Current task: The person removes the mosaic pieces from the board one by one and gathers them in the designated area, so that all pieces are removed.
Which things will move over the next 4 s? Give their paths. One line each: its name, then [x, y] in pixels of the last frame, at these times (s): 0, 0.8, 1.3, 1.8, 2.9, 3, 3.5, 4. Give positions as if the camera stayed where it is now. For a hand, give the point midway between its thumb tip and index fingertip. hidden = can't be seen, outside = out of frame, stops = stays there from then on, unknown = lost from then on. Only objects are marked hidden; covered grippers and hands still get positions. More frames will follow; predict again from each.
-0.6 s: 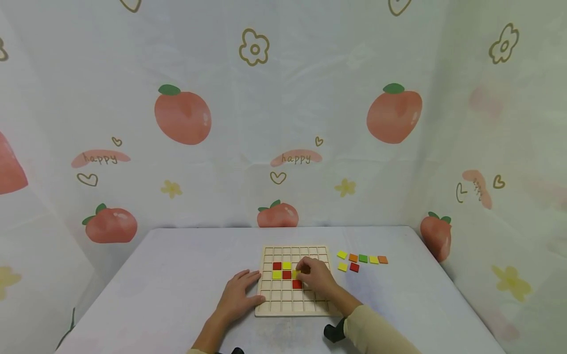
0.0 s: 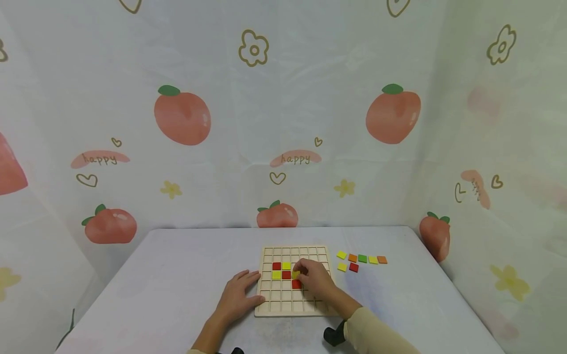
yellow square mosaic tile: [296, 275] [314, 275] [329, 267] [345, 263] [365, 268] [365, 268] [364, 268] hidden
right hand: [293, 276] [311, 274] [328, 267] [345, 264] [366, 269] [366, 269] [366, 269] [358, 263]

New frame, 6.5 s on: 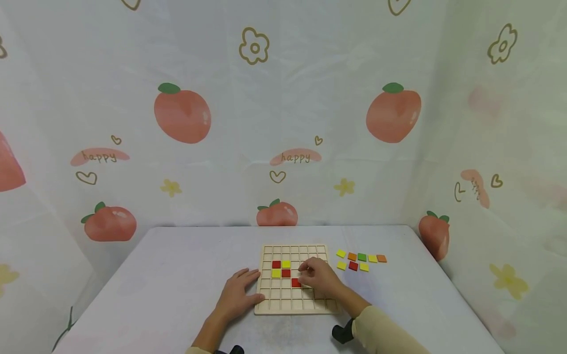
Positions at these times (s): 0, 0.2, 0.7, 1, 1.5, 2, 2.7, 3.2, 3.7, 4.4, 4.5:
red square mosaic tile: [296, 282] [296, 282] [296, 282] [296, 282] [296, 282] [295, 282] [303, 274] [317, 268] [331, 261] [347, 260] [353, 262]
right hand: [296, 277] [294, 282] [295, 286] [295, 286] [294, 285] [292, 287] [297, 278] [310, 272] [326, 263] [345, 261] [350, 262]

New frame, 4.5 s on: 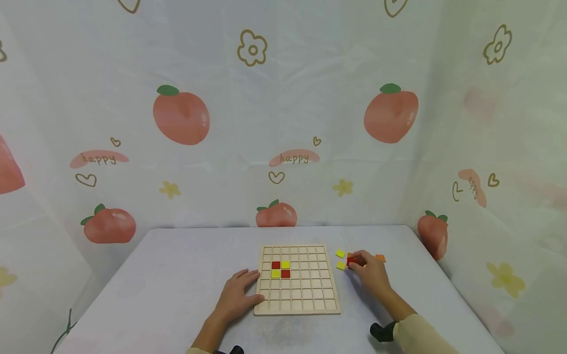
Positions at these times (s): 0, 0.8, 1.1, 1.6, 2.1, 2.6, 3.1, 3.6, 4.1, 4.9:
red square mosaic tile: [352, 262] [372, 267] stops
right hand: [349, 262] [370, 270] [372, 271] [373, 270] [375, 266] [369, 257] [351, 248] [331, 248] [311, 250] [286, 259]

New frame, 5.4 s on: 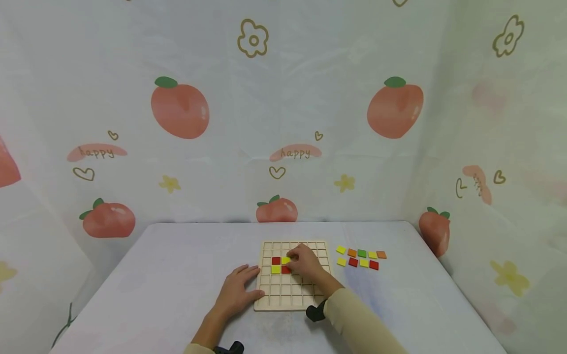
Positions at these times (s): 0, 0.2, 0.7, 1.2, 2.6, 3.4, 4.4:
yellow square mosaic tile: [285, 261] [285, 261] [286, 261] [286, 261] [294, 260] [319, 260] [342, 265]
right hand: [284, 263] [284, 264] [284, 264] [285, 263] [293, 260] [318, 259] [343, 267]

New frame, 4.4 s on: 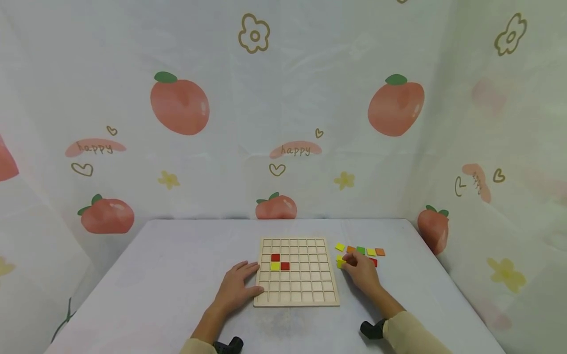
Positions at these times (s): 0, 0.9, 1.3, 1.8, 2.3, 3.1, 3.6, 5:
right hand: [342, 264] [343, 269] [341, 262] [325, 256] [307, 258] [285, 266] stops

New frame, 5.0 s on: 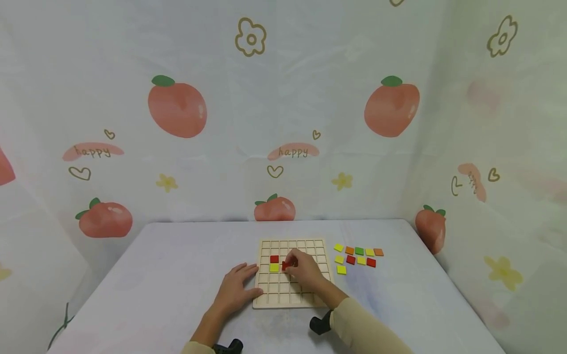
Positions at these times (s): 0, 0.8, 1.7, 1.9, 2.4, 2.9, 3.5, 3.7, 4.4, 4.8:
red square mosaic tile: [286, 265] [306, 261] [334, 263] [338, 264] [350, 269] stops
right hand: [283, 268] [304, 262] [332, 264] [337, 266] [349, 271] [352, 273] [352, 271] [350, 267] [327, 248] [313, 245]

